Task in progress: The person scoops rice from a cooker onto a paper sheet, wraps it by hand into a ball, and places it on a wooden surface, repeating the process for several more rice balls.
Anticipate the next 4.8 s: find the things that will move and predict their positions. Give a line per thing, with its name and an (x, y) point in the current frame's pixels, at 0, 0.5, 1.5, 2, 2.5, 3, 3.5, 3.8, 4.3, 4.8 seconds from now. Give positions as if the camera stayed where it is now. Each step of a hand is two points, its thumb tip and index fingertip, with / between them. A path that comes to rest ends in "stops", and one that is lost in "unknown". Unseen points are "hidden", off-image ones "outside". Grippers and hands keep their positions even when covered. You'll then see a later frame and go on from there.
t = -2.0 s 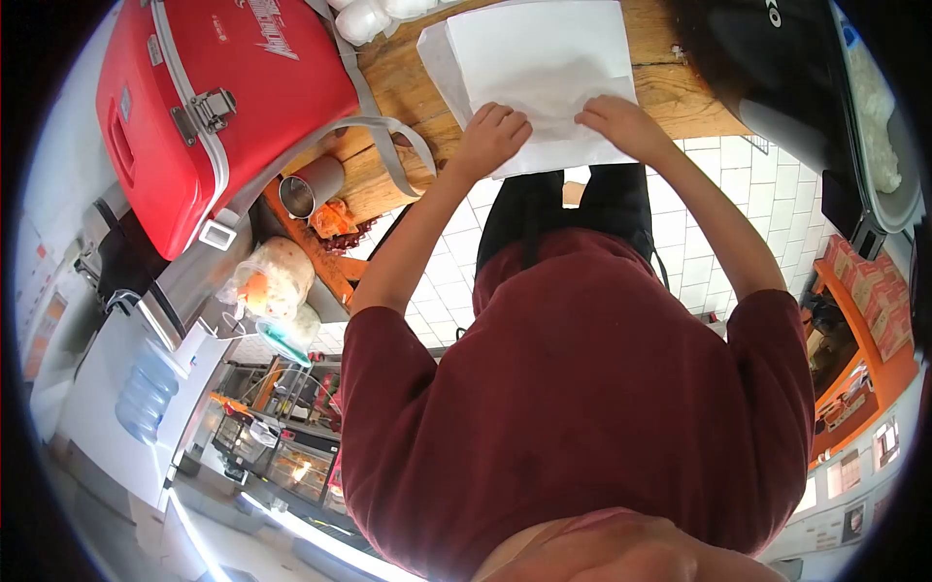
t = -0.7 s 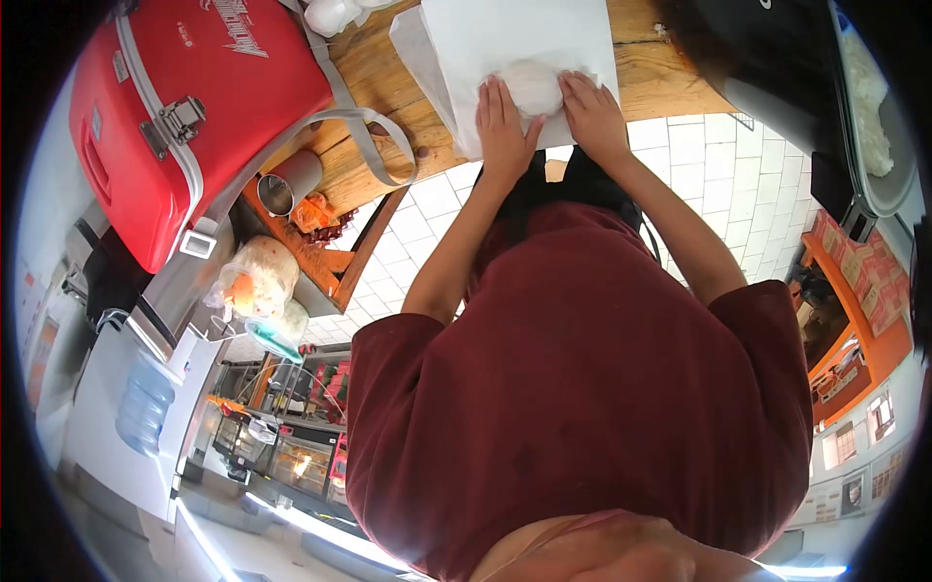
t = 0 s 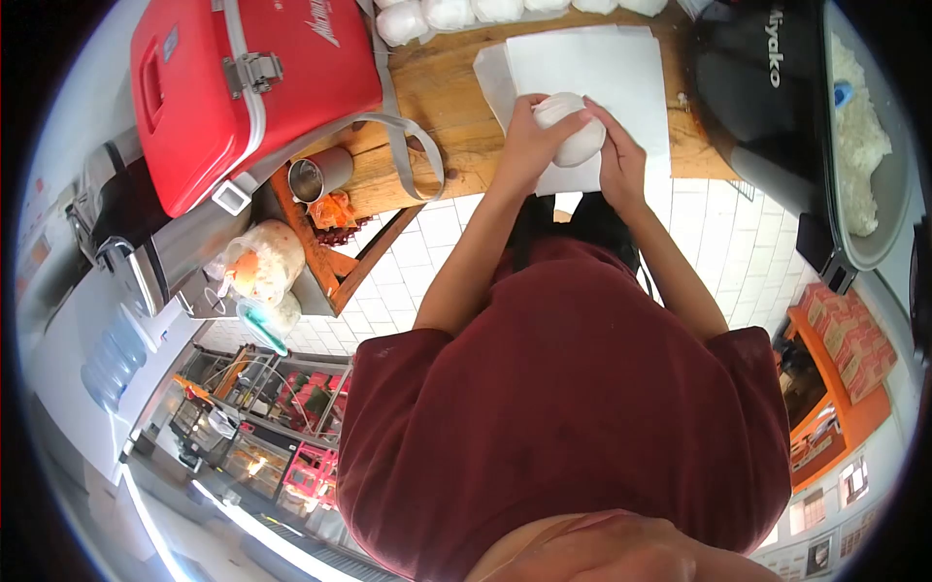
paper-wrapped rice ball: (569, 128) (609, 21) outside outside stops
blue rice scoop: (842, 95) (842, 95) (842, 95) (842, 95) (833, 150) hidden (845, 79) (821, 139) (848, 178) (820, 138)
left hand: (587, 110)/(550, 98) (541, 88)/(508, 60) (480, 68)/(455, 57) (484, 69)/(458, 57) (480, 73)/(457, 58) (485, 137)/(461, 124) (485, 133)/(462, 133) (486, 130)/(462, 132) (489, 127)/(466, 132) (489, 128)/(458, 134)
right hand: (601, 131)/(590, 99) outside unknown

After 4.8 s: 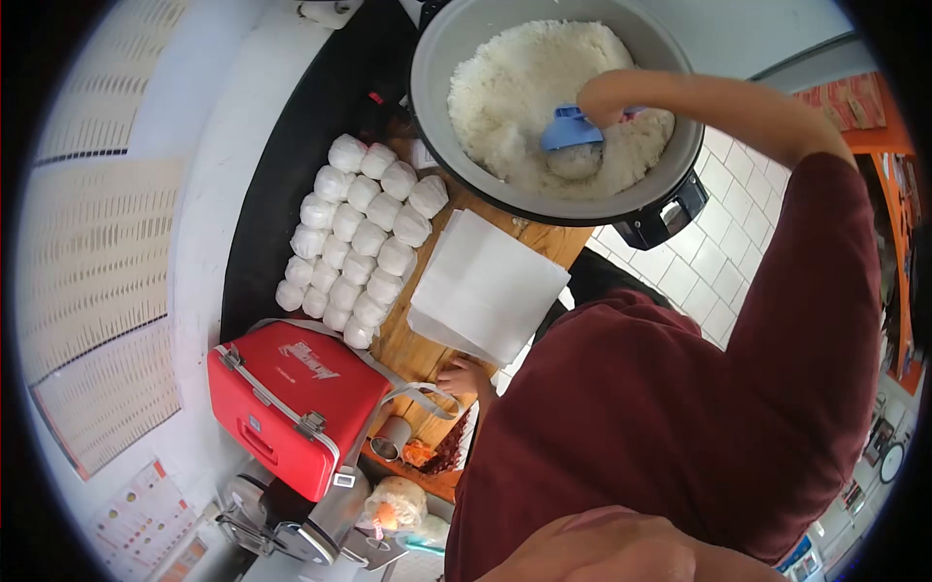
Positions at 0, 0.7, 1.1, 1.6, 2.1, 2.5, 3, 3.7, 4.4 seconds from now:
blue rice scoop: (574, 131) (576, 168) (566, 164) (543, 215) (500, 297) (503, 292) (495, 286) (530, 133) (530, 133)
paper-wrapped rice ball: hidden hidden hidden (514, 232) hidden hidden hidden (486, 303) (487, 299)
left hand: (450, 353)/(441, 367) (449, 353)/(442, 367) (448, 353)/(442, 367) (499, 338)/(467, 344) (498, 341)/(463, 340) (497, 339)/(462, 337) (501, 339)/(467, 337) (513, 344)/(507, 341) (510, 347)/(505, 344)
right hand: (613, 114)/(619, 120) (622, 162)/(624, 154) (618, 159)/(616, 151) (545, 222)/(541, 283) (510, 309)/(524, 292) (514, 309)/(523, 287) (508, 306)/(508, 285) (540, 327)/(526, 319) (537, 310)/(536, 300)

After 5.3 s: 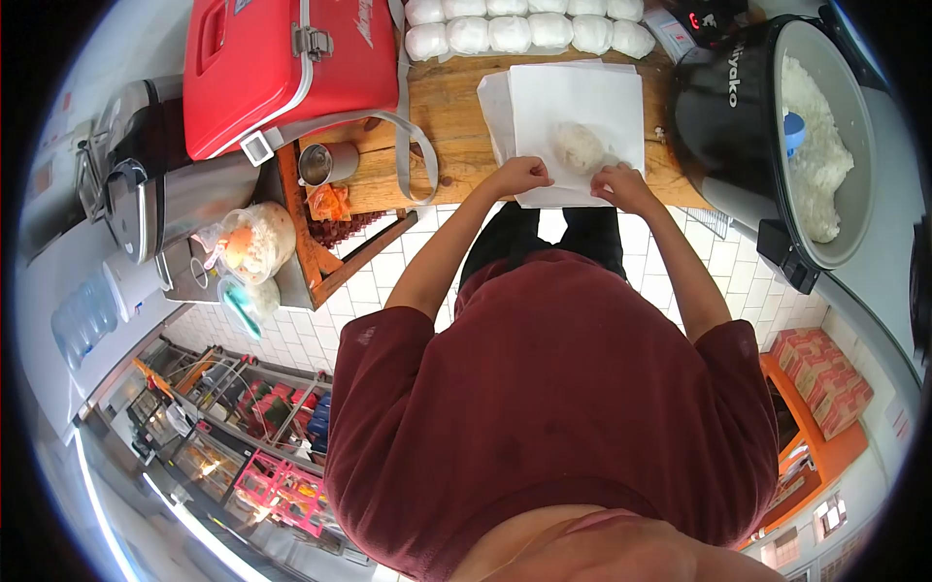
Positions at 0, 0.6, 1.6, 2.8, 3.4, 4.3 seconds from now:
paper-wrapped rice ball: (578, 147) (576, 147) (569, 165) (570, 171) (576, 164) (591, 154)
left hand: (552, 183)/(544, 176) (543, 180)/(551, 172) (572, 206)/(588, 199) (567, 193)/(578, 187) (544, 177)/(546, 169) (609, 157)/(573, 123)
right hand: (597, 188)/(599, 185) (620, 184)/(616, 174) (619, 158)/(613, 149) (605, 191)/(591, 189) (614, 182)/(607, 170) (611, 169)/(609, 156)

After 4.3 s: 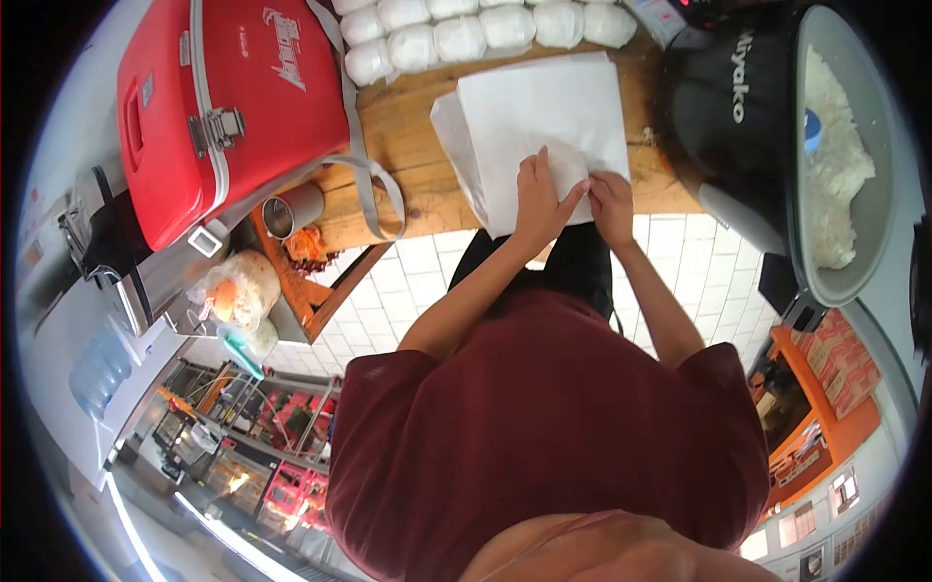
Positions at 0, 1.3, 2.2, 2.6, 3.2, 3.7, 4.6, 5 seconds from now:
blue rice scoop: (811, 131) (811, 131) (811, 131) (794, 133) (798, 125) (867, 166) (831, 153) (812, 152)
paper-wrapped rice ball: (568, 172) outside outside stops
left hand: (586, 180)/(541, 141) (408, 125)/(388, 121) (415, 124)/(394, 121) (433, 150)/(410, 140) (489, 159)/(470, 137) (458, 165)/(436, 153) (441, 160)/(423, 157) (441, 160)/(422, 157)
right hand: (592, 185)/(589, 172) outside (863, 124)/(866, 122) (779, 169)/(788, 161) (792, 164)/(796, 160) (882, 212)/(894, 184) (858, 189)/(856, 163) (838, 168)/(828, 140)

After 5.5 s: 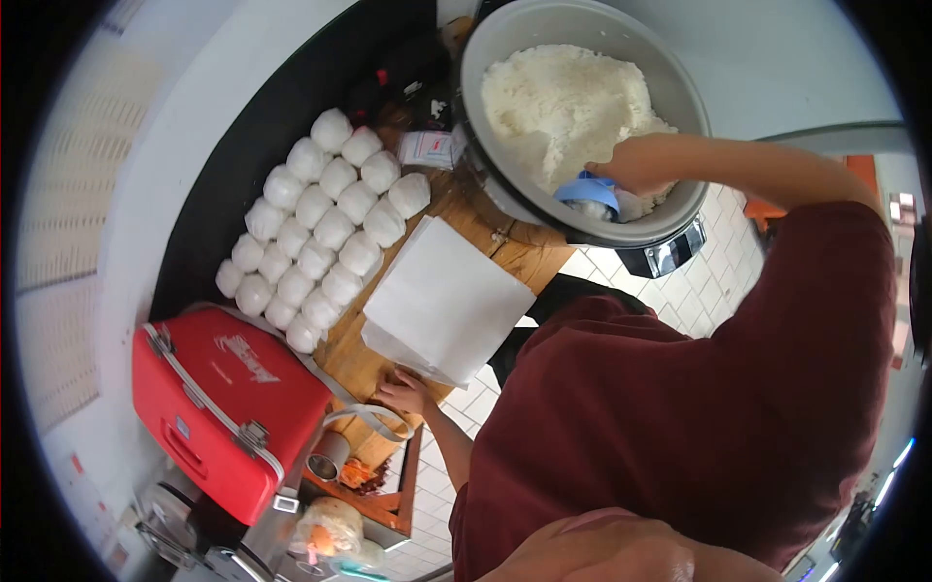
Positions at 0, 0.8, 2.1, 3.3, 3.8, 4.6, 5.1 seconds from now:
blue rice scoop: (590, 194) (585, 138) (467, 303) (461, 298) (460, 309) (587, 146) (587, 146)
paper-wrapped rice ball: hidden (592, 131) hidden hidden hidden (450, 320) (450, 321)
left hand: (395, 365)/(381, 373) (379, 358)/(369, 370) (462, 363)/(432, 354) (414, 288)/(425, 271) (392, 299)/(373, 286) (465, 372)/(461, 371) (480, 371)/(467, 365)
right hand: (623, 182)/(599, 168) (645, 121)/(617, 123) (497, 314)/(468, 314) (466, 319)/(449, 298) (475, 344)/(454, 322) (501, 342)/(493, 339) (500, 337)/(498, 330)

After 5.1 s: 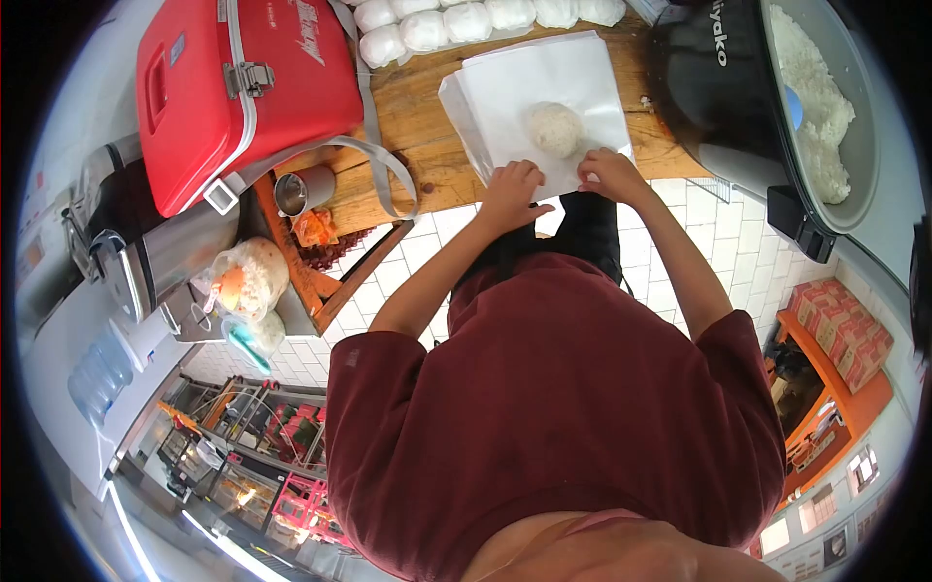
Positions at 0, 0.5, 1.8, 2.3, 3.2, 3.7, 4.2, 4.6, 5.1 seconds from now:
paper-wrapped rice ball: (553, 128) (553, 129) (543, 132) (540, 145) (554, 129) (551, 126) (559, 104) (495, 68) outside
left hand: (546, 196)/(539, 180) (529, 172)/(534, 160) (560, 184)/(579, 167) (555, 198)/(572, 188) (526, 144)/(519, 122) (532, 141)/(527, 115) (562, 77)/(555, 72) (475, 73)/(489, 61) (428, 101)/(397, 87)
right hand: (585, 184)/(589, 176) (607, 162)/(594, 155) (554, 65)/(553, 52) (586, 151)/(574, 150) (590, 135)/(592, 124) (586, 137)/(582, 125) (591, 111)/(581, 93) (474, 64)/(487, 30) outside

